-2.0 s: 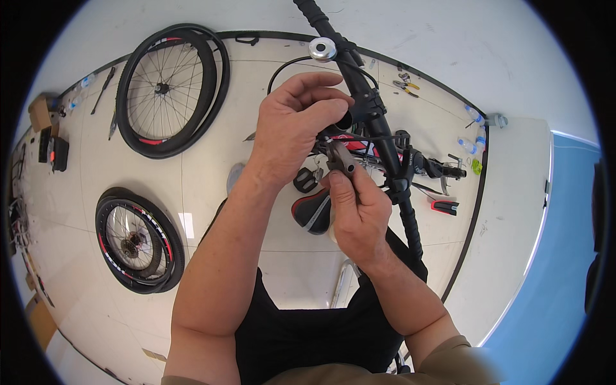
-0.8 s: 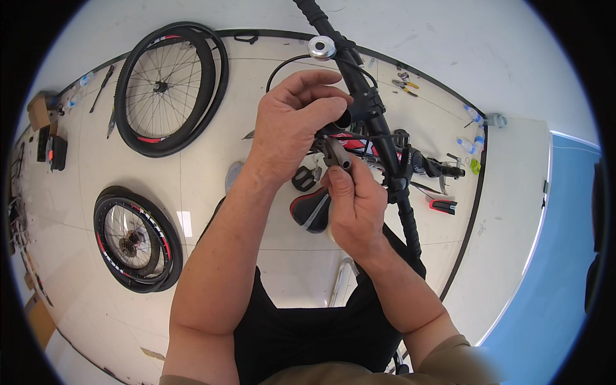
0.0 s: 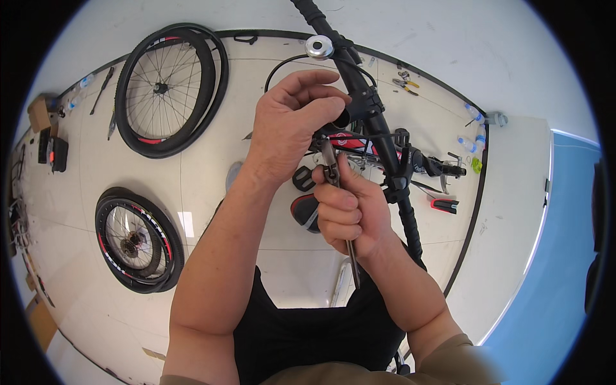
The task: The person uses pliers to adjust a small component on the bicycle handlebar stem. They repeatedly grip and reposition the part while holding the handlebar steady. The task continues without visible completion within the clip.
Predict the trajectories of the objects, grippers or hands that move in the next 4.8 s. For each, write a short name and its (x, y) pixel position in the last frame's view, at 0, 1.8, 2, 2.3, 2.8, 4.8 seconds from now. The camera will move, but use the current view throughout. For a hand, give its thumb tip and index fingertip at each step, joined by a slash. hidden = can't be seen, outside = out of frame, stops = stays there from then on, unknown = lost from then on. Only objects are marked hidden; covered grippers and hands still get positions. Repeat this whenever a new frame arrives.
adjustable steel wrench: (336, 189) (334, 162) (334, 181) (338, 188) (337, 161) (335, 160)

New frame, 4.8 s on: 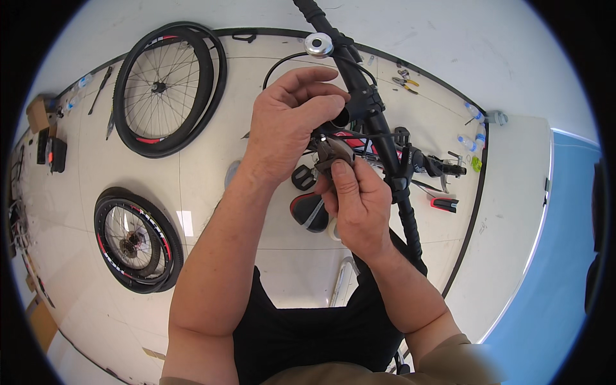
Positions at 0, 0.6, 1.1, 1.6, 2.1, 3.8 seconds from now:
adjustable steel wrench: (334, 159) (331, 186) (333, 193) (337, 157) stops
right hand: (339, 163)/(325, 170) (342, 158)/(315, 169) (344, 160)/(314, 183) (334, 168)/(324, 162) (329, 168)/(325, 154) (332, 167)/(320, 167)

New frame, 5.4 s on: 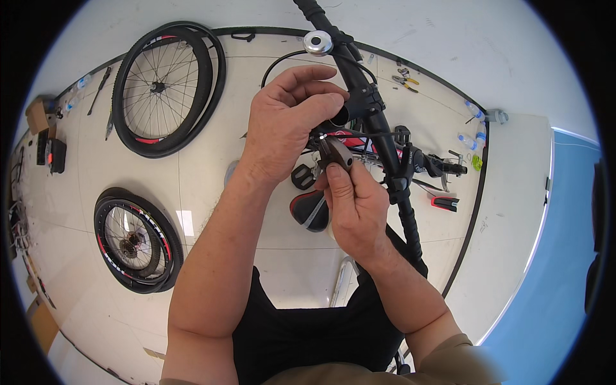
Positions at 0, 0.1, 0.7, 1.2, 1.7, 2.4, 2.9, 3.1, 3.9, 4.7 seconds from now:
adjustable steel wrench: (335, 157) (334, 157) (332, 159) (326, 181) (320, 179) (325, 174) (327, 179) (329, 189) (339, 185) (325, 184)
right hand: (332, 167)/(322, 168) (331, 168)/(322, 168) (331, 169)/(321, 172) (332, 167)/(314, 169) (330, 167)/(312, 166) (329, 167)/(317, 165) (333, 164)/(318, 162) (337, 160)/(315, 174) (345, 162)/(324, 172) (337, 165)/(316, 163)

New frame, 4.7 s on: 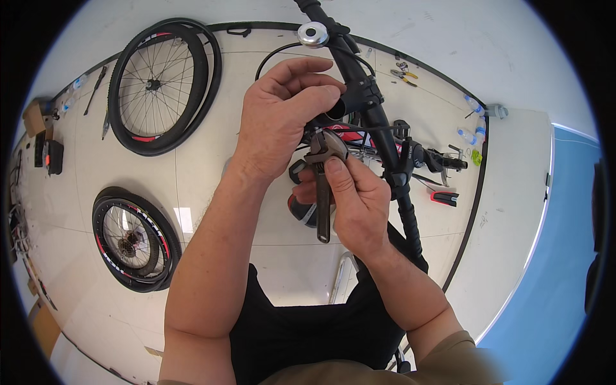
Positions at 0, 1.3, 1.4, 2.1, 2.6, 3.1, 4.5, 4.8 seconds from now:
adjustable steel wrench: (322, 180) (326, 180) (326, 177) (328, 183) (327, 192) (328, 196) (330, 155) (333, 153)
right hand: (334, 160)/(314, 159) (337, 158)/(314, 153) (334, 162)/(317, 150) (338, 162)/(313, 164) (341, 156)/(313, 169) (342, 160)/(316, 176) (330, 172)/(330, 145) (332, 169)/(328, 147)

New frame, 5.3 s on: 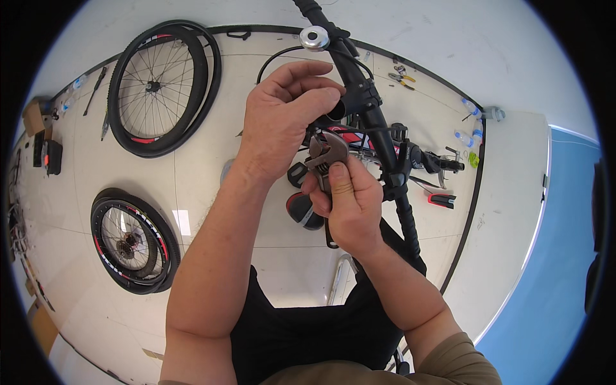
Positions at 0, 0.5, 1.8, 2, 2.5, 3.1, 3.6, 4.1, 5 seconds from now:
adjustable steel wrench: (325, 179) (318, 190) (307, 196) (306, 195) (314, 191) (309, 192) stops
left hand: (329, 93)/(327, 69) (317, 85)/(316, 66) (252, 142)/(251, 123) (262, 131)/(270, 126) (287, 135)/(297, 134) (299, 145)/(301, 148) (299, 140)/(304, 147) (298, 139)/(302, 142) (300, 138)/(305, 141)
right hand: (334, 163)/(315, 166) (324, 169)/(308, 175) (309, 156)/(293, 168) (309, 158)/(293, 166) (312, 162)/(301, 166) (312, 162)/(302, 164) (311, 166)/(305, 166) stops

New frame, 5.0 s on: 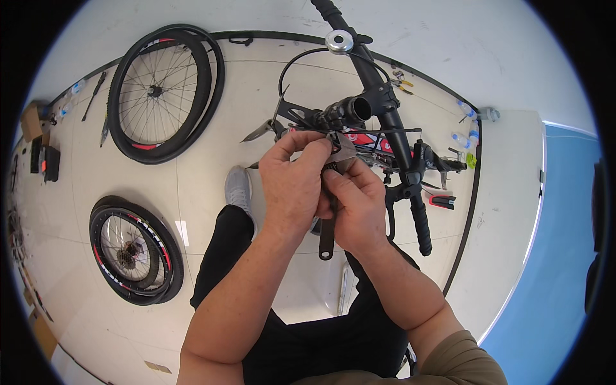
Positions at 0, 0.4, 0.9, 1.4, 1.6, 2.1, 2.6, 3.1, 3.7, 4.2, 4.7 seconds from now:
adjustable steel wrench: (331, 194) (332, 196) (331, 197) (328, 197) (331, 196) (332, 197) (333, 196) (335, 195) (335, 195) (337, 190) (339, 167)
left hand: (322, 138)/(324, 142) (323, 140)/(325, 146) (323, 140)/(325, 144) (319, 137)/(323, 142) (320, 139)/(324, 143) (322, 139)/(324, 141) (321, 141)/(324, 142) (324, 140)/(326, 140) (323, 140)/(326, 142) (316, 135)/(322, 130) (310, 133)/(319, 117)

